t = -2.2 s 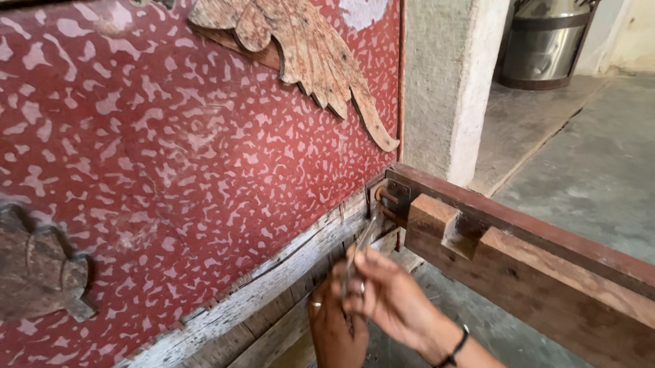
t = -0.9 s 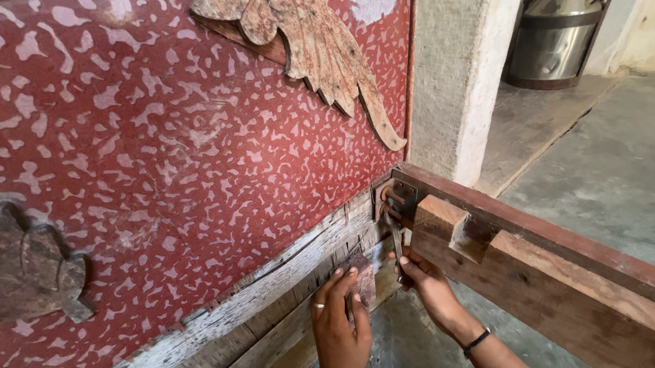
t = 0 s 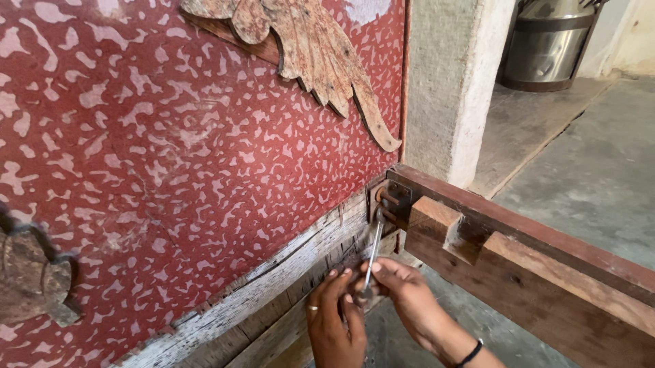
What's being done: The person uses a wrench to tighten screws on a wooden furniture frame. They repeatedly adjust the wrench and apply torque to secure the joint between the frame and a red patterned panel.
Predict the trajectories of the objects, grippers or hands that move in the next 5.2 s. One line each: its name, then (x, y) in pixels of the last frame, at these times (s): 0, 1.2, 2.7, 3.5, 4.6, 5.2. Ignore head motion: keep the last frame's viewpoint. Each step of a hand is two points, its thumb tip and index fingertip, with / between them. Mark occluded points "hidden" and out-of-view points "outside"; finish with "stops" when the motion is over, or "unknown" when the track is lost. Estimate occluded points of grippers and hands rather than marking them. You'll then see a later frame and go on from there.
silver open-end wrench: (372, 258) (387, 254) (366, 244) (391, 255) (383, 244) (366, 251)
right hand: (375, 263)/(359, 271) (392, 272)/(379, 271) (372, 252)/(355, 254) (396, 273)/(386, 280) (386, 258)/(376, 262) (366, 268)/(353, 274)

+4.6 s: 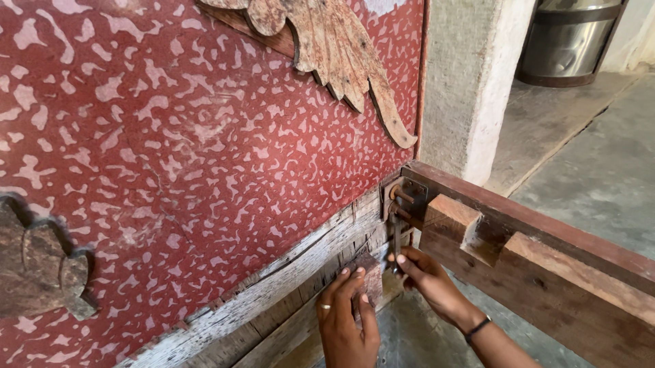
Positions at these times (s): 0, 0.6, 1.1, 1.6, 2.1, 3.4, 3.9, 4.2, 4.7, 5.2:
silver open-end wrench: (396, 243) (380, 251) (364, 246) (368, 260) (385, 261) (404, 248) (397, 253) (389, 254) (370, 242) (374, 239)
left hand: (362, 298)/(358, 277) (353, 293)/(353, 276) (347, 253)/(346, 242) (353, 274)/(354, 263) (376, 287)/(375, 284) (390, 295)/(378, 269) (390, 294)/(378, 271) (390, 289)/(375, 272) (354, 266)/(350, 257) (362, 262)/(357, 235)
right hand: (399, 258)/(388, 262) (380, 268)/(367, 275) (364, 250)/(351, 258) (393, 299)/(378, 296) (392, 273)/(378, 267) (409, 256)/(399, 251) (404, 262)/(391, 252) (393, 261)/(380, 252) (374, 269)/(359, 261) (393, 279)/(378, 275)

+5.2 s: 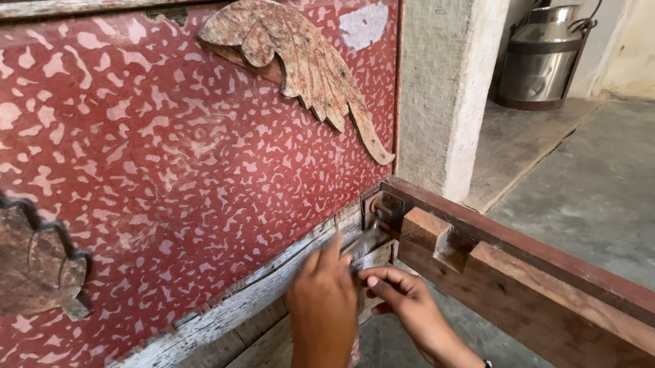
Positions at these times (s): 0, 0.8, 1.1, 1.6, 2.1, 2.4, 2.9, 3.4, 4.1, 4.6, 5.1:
silver open-end wrench: (355, 243) (383, 271) (386, 258) (380, 251) (378, 249) (372, 255) (382, 255) (364, 259) (373, 205) (372, 210) (371, 216)
left hand: (344, 264)/(340, 240) (375, 315)/(373, 295) (371, 312)/(366, 289) (371, 309)/(364, 287) (369, 307)/(363, 287) (368, 306)/(357, 277) (370, 305)/(357, 280) (359, 311)/(338, 284) (371, 214)/(366, 213) (384, 196)/(375, 186) (358, 202)/(353, 199)
right hand: (372, 281)/(359, 277) (388, 278)/(374, 280) (391, 264)/(383, 260) (383, 257)/(374, 255) (384, 256)/(374, 254) (377, 267)/(368, 262) (379, 275)/(370, 270) (353, 286)/(345, 294) (398, 234)/(370, 231) (397, 226)/(405, 216) (371, 206)/(366, 197)

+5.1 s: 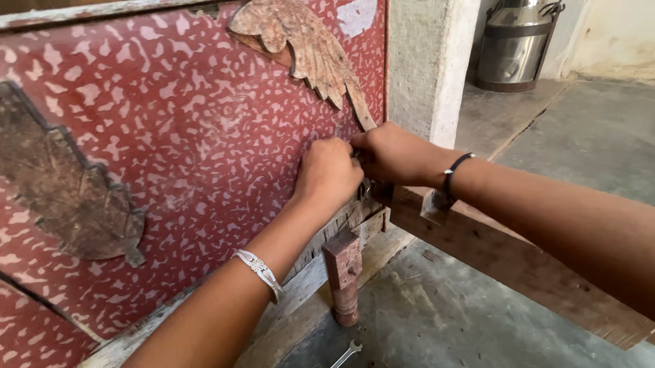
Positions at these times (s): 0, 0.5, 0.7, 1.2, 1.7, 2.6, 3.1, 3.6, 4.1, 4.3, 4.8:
silver open-end wrench: (362, 173) (362, 177) (362, 177) hidden hidden (350, 215) (357, 217) (356, 215) (362, 246) (359, 256) (346, 297)
left hand: (352, 161)/(348, 161) (357, 186)/(347, 186) (357, 188)/(348, 189) (363, 197)/(349, 196) (358, 211)/(340, 212) (336, 212)/(333, 217) (345, 248)/(334, 241) (341, 256)/(332, 245) (352, 300)/(336, 268) (353, 282)/(333, 274) (335, 316)/(327, 312)
right hand: (362, 165)/(358, 158) (370, 185)/(363, 173) (369, 186)/(357, 172) (371, 198)/(356, 182) (359, 221)/(347, 192) (358, 216)/(342, 224) (356, 231)/(343, 233) (352, 234)/(345, 241) (367, 280)/(353, 260) (369, 291)/(352, 267) (368, 319)/(349, 305)

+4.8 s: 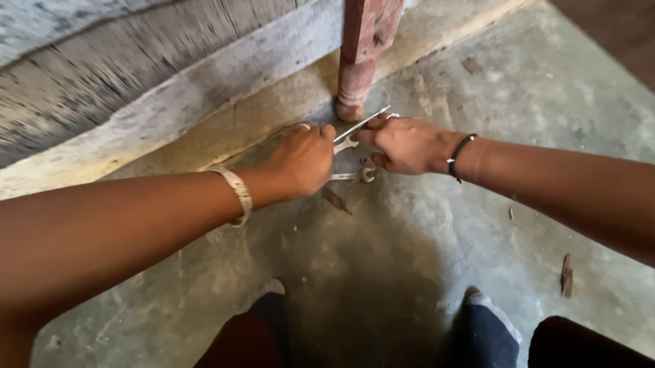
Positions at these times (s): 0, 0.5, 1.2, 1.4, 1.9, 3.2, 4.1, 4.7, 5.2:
silver open-end wrench: (353, 129) (340, 148) (341, 170) (344, 163) (358, 131) outside outside outside outside
small metal nut: hidden hidden hidden hidden hidden (447, 12) outside outside hidden
left hand: (334, 149)/(324, 142) (317, 170)/(310, 160) (319, 191)/(312, 180) (323, 182)/(315, 176) (348, 167)/(339, 159) (428, 19)/(428, 18) outside outside outside
right hand: (375, 161)/(355, 139) (373, 169)/(361, 161) (378, 184)/(367, 183) (377, 181)/(370, 173) (392, 134)/(386, 123) (462, 14)/outside outside outside outside

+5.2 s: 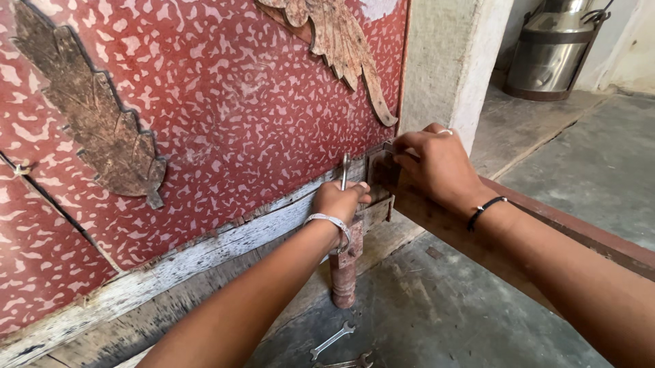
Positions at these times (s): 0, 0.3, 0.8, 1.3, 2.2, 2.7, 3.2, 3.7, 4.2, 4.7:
silver open-end wrench: (344, 179) (346, 178) (355, 174) (351, 174) (361, 171) stops
left hand: (364, 185)/(366, 191) (364, 186)/(367, 189) (373, 183)/(371, 186) (367, 186)/(368, 188) (377, 184)/(378, 187) stops
right hand: (400, 158)/(399, 146) (395, 169)/(397, 160) (386, 176)/(390, 176) (384, 174)/(384, 166) (387, 168)/(387, 161) (389, 168)/(391, 162) (390, 170)/(396, 160) (384, 169)/(393, 164) (386, 164)/(389, 162) (386, 165)/(399, 166)

